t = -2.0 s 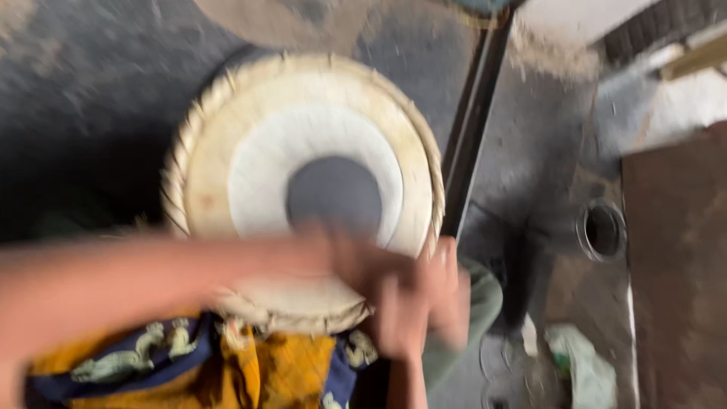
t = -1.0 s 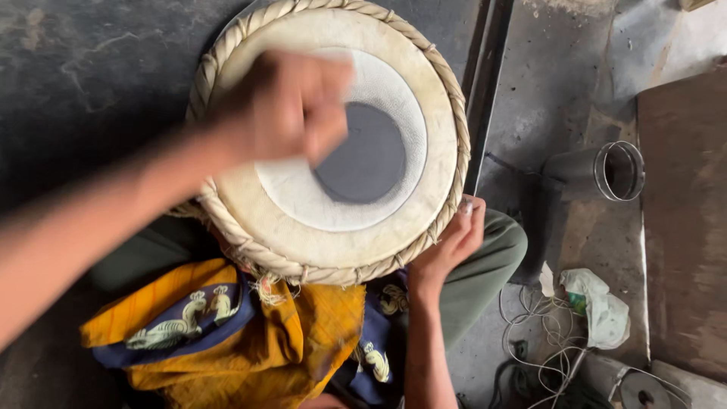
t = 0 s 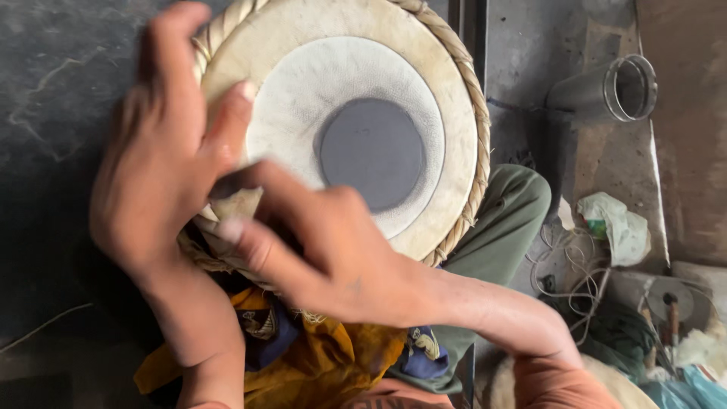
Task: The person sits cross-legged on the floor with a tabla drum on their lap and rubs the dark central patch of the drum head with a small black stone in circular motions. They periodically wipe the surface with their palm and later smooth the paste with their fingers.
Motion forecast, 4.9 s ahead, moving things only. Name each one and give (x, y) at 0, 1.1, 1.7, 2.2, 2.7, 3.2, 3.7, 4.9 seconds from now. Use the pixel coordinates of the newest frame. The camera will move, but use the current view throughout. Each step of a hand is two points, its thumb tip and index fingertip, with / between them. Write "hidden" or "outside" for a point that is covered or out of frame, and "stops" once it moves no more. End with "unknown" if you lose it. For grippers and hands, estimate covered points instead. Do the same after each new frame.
left hand: (240, 93)/(198, 19) (280, 104)/(228, 19) (280, 106)/(231, 41) (271, 117)/(243, 66) (265, 112)/(233, 71) (281, 117)/(243, 71) (287, 101)/(186, 41) (287, 111)/(227, 72)
right hand: (257, 250)/(254, 216) (255, 317)/(234, 249) (365, 46)/(383, 30) (301, 288)/(309, 265) (302, 184)/(320, 168) (352, 42)/(377, 40) (335, 186)/(356, 170) (305, 143)/(338, 137)

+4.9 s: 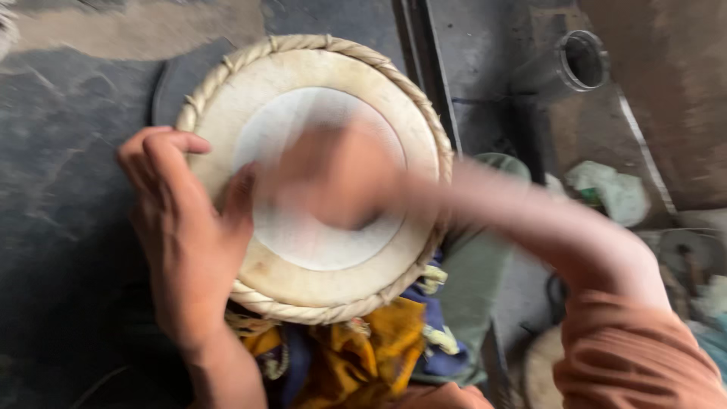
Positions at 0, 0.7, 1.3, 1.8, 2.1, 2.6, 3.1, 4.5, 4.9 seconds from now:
tabla drum: (312, 178) (310, 164) (304, 168) (283, 178) stops
small black stone: hidden hidden (497, 270) (490, 268) (487, 267) (487, 269) (487, 270) (483, 262) (499, 263)
left hand: (259, 163)/(196, 144) (247, 150)/(177, 139) (241, 168)/(187, 149) (229, 180)/(209, 157) (308, 229)/(346, 189) (290, 220)/(355, 188) (372, 246)/(340, 160) (411, 165)/(425, 83) (425, 194)/(427, 104)

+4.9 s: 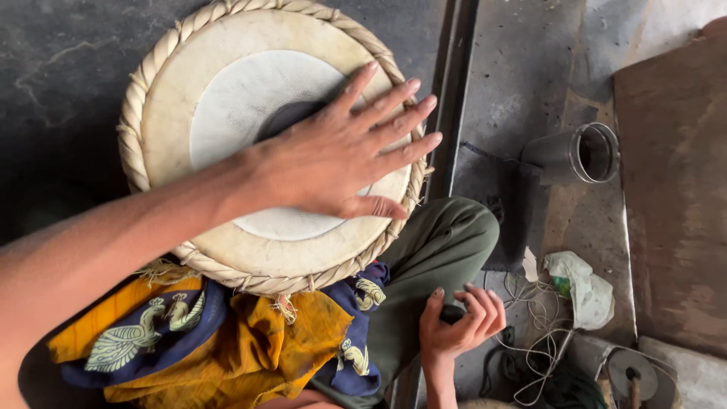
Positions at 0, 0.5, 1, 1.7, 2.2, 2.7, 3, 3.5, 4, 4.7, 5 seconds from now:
tabla drum: (273, 144) (273, 144) (273, 144) (276, 146) (285, 145) (287, 142) (290, 139) (299, 141) (316, 127) (309, 133) (315, 129)
small black stone: (452, 312) (479, 272) (478, 273) (458, 271) (385, 192) hidden hidden hidden hidden hidden hidden
left hand: (402, 214)/(436, 134) (378, 279)/(406, 193) (271, 328)/(259, 205) (233, 286)/(133, 216) (231, 254)/(196, 198) (225, 266)/(218, 209) (237, 269)/(237, 221) (248, 251)/(245, 200) (270, 229)/(261, 199) (275, 244)/(232, 193) (291, 247)/(236, 198)
right hand: (444, 287)/(457, 294) (473, 254)/(481, 260) (474, 252)/(482, 257) (497, 243)/(497, 238) (404, 141)/(408, 114) (229, 261)/(219, 232) (230, 228)/(227, 193) (322, 145)/(322, 104) (301, 252)/(295, 208) (335, 164)/(341, 120) (358, 143)/(369, 103)

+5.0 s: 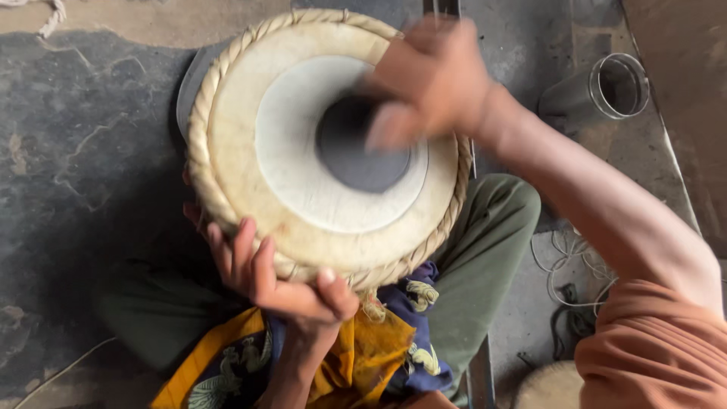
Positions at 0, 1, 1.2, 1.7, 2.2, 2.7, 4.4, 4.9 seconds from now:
tabla drum: (329, 148) (324, 167) (332, 158) (324, 162) (295, 177) (291, 181) (283, 178) (286, 169)
left hand: (337, 268)/(274, 235) (323, 289)/(255, 274) (301, 297)/(243, 277) (310, 280)/(233, 263) (327, 302)/(211, 311) (315, 261)/(270, 249) (374, 119)/(378, 107) (383, 88)/(386, 75)
right hand: (375, 150)/(375, 106) (351, 203)/(356, 150) (349, 282)/(346, 221) (329, 152)/(321, 152) (304, 85)/(289, 94) (496, 29)/outside (388, 63)/(385, 76) (401, 48)/(382, 60)

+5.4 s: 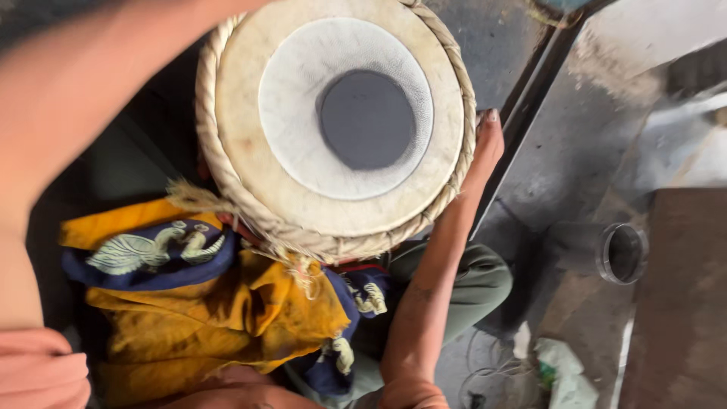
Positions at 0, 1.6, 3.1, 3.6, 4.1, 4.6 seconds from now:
tabla drum: (335, 119) (343, 96) (371, 131) (364, 122) (365, 122) (357, 114)
left hand: (466, 58)/(470, 43) (390, 11)/(400, 11) (420, 167)/(423, 171) (421, 44)/(422, 49) (427, 70)/(425, 76) (419, 151)/(415, 158)
right hand: (478, 118)/(469, 111) (477, 150)/(481, 114) (438, 254)/(439, 250) (454, 226)/(443, 219) (453, 232)/(439, 223) (438, 248)/(457, 242)

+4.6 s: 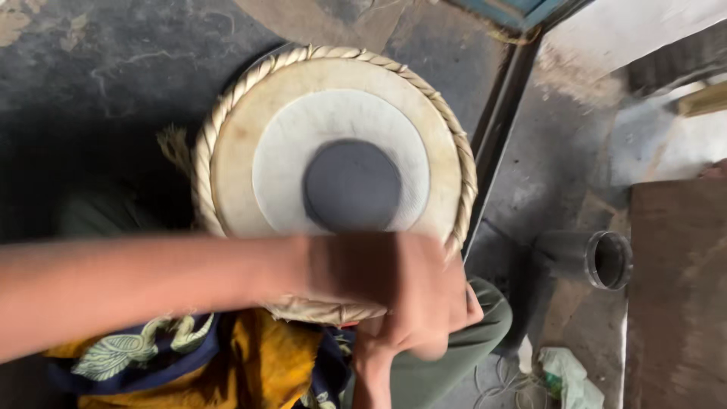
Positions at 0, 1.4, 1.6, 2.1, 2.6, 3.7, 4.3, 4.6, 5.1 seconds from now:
tabla drum: (334, 182) (355, 201) (355, 201) (355, 200) (357, 198) stops
left hand: (400, 200)/(396, 207) (368, 124)/(363, 134) (332, 140)/(328, 125) (231, 103)/(213, 82) (303, 127)/(299, 87) (299, 162)/(283, 91) (292, 162)/(279, 95) (296, 159)/(286, 92) (325, 227)/(329, 149)
right hand: (430, 307)/(448, 290) (458, 325)/(466, 318) (463, 315)/(485, 314) (302, 241)/(309, 203) (228, 287)/(219, 271) (204, 333)/(194, 305) (222, 305)/(195, 291) (225, 302)/(205, 289) (276, 406)/(268, 386)

